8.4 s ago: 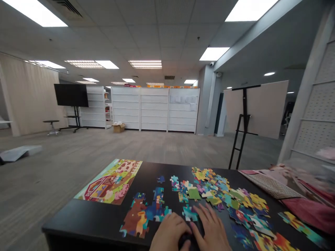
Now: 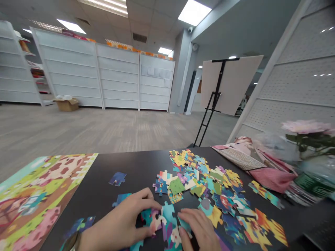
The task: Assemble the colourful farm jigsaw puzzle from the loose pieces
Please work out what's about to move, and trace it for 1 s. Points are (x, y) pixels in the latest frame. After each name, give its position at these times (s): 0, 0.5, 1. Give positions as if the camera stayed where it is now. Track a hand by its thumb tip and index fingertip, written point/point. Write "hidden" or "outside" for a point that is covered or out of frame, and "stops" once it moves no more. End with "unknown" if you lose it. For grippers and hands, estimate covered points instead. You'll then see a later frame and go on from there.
pink and teal puzzle piece: (153, 220) (149, 210) (145, 195)
left hand: (153, 232)/(161, 216) (156, 207)/(145, 209) (152, 191)/(150, 188)

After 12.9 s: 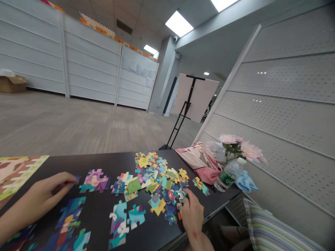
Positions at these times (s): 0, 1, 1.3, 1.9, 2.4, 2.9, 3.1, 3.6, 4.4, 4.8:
teal and white puzzle piece: (181, 195) (181, 195) (181, 195) (181, 195) (181, 195) (181, 195) (181, 195) (179, 197) (126, 240) (125, 237)

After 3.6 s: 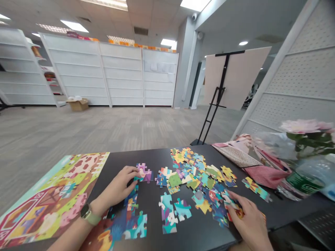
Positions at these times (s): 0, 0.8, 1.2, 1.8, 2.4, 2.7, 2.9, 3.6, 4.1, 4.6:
long teal, purple and white puzzle section: (168, 213) (168, 213) (168, 213) (168, 213) (168, 213) (168, 213) (168, 213) (163, 219) stops
teal puzzle piece with purple patch: (183, 209) (183, 209) (183, 209) (181, 205) (174, 205) (173, 206) (172, 206) (171, 206) hidden hidden
teal and white puzzle piece: (229, 199) (179, 233) (177, 229) (176, 229) (176, 229) (176, 229) (176, 229) (170, 226) (169, 227) (168, 228)
left hand: (138, 183)/(143, 183) (160, 244)/(167, 238) (162, 242)/(175, 235) (162, 241)/(174, 231) (164, 241)/(177, 229) (163, 241)/(176, 230) (157, 232)/(173, 220) (148, 203)/(157, 203) (139, 230)/(153, 191) (145, 231)/(150, 187)
right hand: (231, 204)/(229, 194) (183, 224)/(182, 226) (183, 222)/(180, 220) (183, 201)/(182, 199) (179, 206)/(176, 203) (177, 208)/(174, 209) (177, 208)/(173, 210) (173, 212)/(169, 208) (160, 236)/(158, 205) (170, 217)/(160, 208)

